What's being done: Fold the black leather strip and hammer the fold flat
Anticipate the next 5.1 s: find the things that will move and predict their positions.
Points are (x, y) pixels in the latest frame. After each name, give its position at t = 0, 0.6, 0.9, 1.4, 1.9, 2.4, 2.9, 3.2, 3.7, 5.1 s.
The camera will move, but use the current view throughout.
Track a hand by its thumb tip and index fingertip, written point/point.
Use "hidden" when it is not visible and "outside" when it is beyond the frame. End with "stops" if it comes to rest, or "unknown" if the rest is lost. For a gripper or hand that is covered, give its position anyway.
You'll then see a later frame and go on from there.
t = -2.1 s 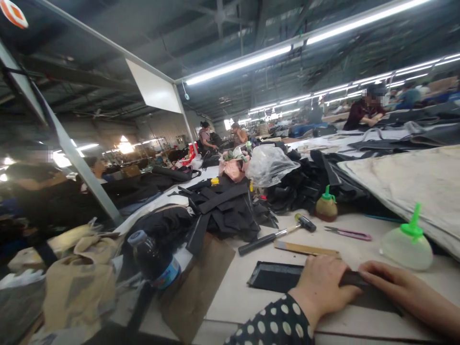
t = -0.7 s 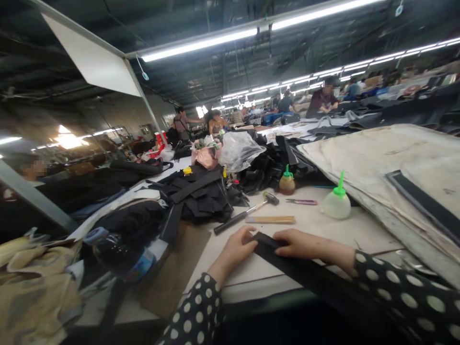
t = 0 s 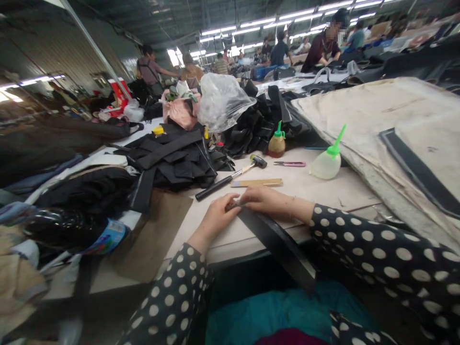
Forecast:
black leather strip: (273, 238) (270, 237) (271, 238) (269, 237) (274, 236) (272, 236) (278, 237) (277, 236) (256, 211) (263, 210)
left hand: (240, 209)/(240, 198) (234, 209)/(237, 206) (232, 211)/(237, 209) (226, 210)/(234, 207) (241, 213)/(246, 205) (245, 215)/(248, 214) (250, 211)/(247, 205) (250, 205)/(246, 214) (220, 206)/(219, 204) (216, 208)/(220, 208)
right hand: (247, 205)/(241, 203) (248, 207)/(242, 207) (248, 207)/(243, 209) (250, 211)/(247, 212) (257, 202)/(250, 202) (257, 208)/(254, 210) (261, 220)/(259, 207) (263, 220)/(260, 215) (272, 206)/(259, 202) (229, 209)/(225, 207)

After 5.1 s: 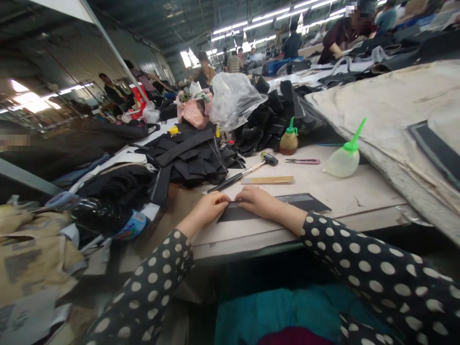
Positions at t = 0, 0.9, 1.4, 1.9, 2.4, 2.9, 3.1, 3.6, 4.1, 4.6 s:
left hand: (227, 203)/(231, 203) (225, 213)/(230, 214) (235, 209)/(239, 193) (237, 209)/(245, 203) (247, 211)/(245, 211) (249, 208)/(257, 204) (249, 208)/(262, 204) (267, 208)/(263, 206) (267, 206)/(275, 203) (277, 204)/(276, 204)
right hand: (239, 205)/(235, 203) (242, 207)/(240, 209) (246, 205)/(238, 204) (258, 203)/(250, 202) (258, 206)/(252, 208) (274, 202)/(265, 201) (274, 203)/(266, 204) (278, 202)/(269, 203) (289, 202)/(279, 203) (293, 202)/(284, 199)

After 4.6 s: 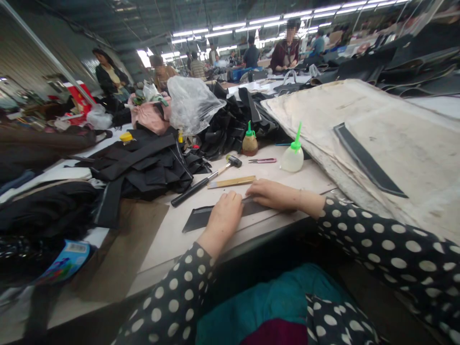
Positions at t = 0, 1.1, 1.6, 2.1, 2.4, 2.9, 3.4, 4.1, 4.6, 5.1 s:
left hand: (242, 204)/(242, 204) (252, 202)/(253, 199) (251, 200)/(261, 196) (254, 201)/(260, 203) (260, 205)/(265, 201) (259, 203)/(264, 200) (217, 193)/(220, 190) (228, 198)/(229, 201) (203, 189)/(204, 186) (207, 183)/(203, 180)
right hand: (256, 200)/(248, 198) (271, 196)/(263, 192) (271, 190)/(267, 191) (272, 194)/(273, 198) (274, 201)/(274, 204) (275, 200)/(269, 194) (275, 200)/(271, 196) (275, 199)/(271, 196) (275, 200)/(270, 196) (276, 202)/(275, 204)

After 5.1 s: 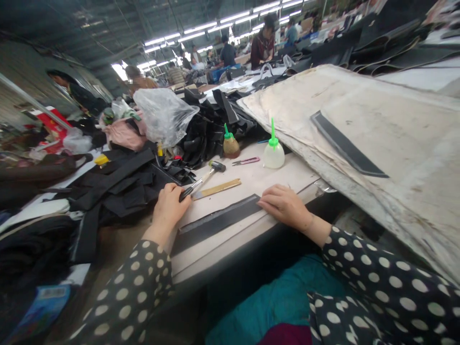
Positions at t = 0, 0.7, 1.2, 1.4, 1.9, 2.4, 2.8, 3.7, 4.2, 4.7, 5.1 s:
black leather strip: (219, 220) (224, 217) (223, 218) (222, 218) (223, 221) (222, 223) (230, 216) (233, 216) stops
small mallet with black handle: (195, 186) (211, 202) (216, 218) (214, 214) (202, 225) (191, 233) (164, 239) (189, 227) (202, 203) (217, 208) (217, 205)
left hand: (190, 196)/(186, 192) (201, 229)/(199, 243) (204, 240)/(200, 252) (204, 238)/(203, 248) (192, 248)/(193, 262) (181, 263)/(180, 281) (157, 266)/(164, 269) (185, 254)/(187, 263) (205, 223)/(206, 222) (216, 225)/(218, 221) (218, 224)/(218, 225)
right hand: (260, 204)/(260, 206) (261, 203)/(263, 207) (260, 202)/(263, 208) (260, 202)/(264, 208) (260, 203)/(264, 208) (259, 205)/(263, 207) (261, 202)/(269, 200) (232, 213)/(232, 212) (229, 215)/(228, 219) (225, 217)/(224, 218) (253, 213)/(252, 208)

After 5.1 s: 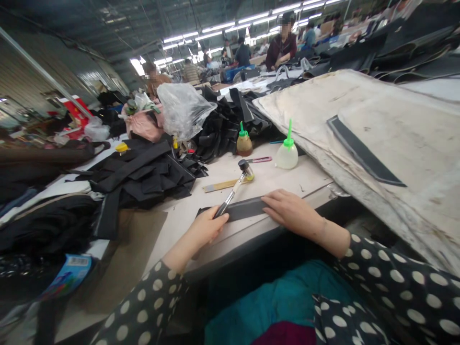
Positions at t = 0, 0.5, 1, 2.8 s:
small mallet with black handle: (229, 198) (228, 215) (214, 213) (175, 213)
left hand: (230, 216)/(228, 218) (219, 236)/(219, 240) (207, 241)/(209, 238) (176, 229)/(174, 222)
right hand: (264, 209)/(263, 205) (265, 210)/(265, 205) (264, 210)/(265, 204) (216, 211)/(214, 205)

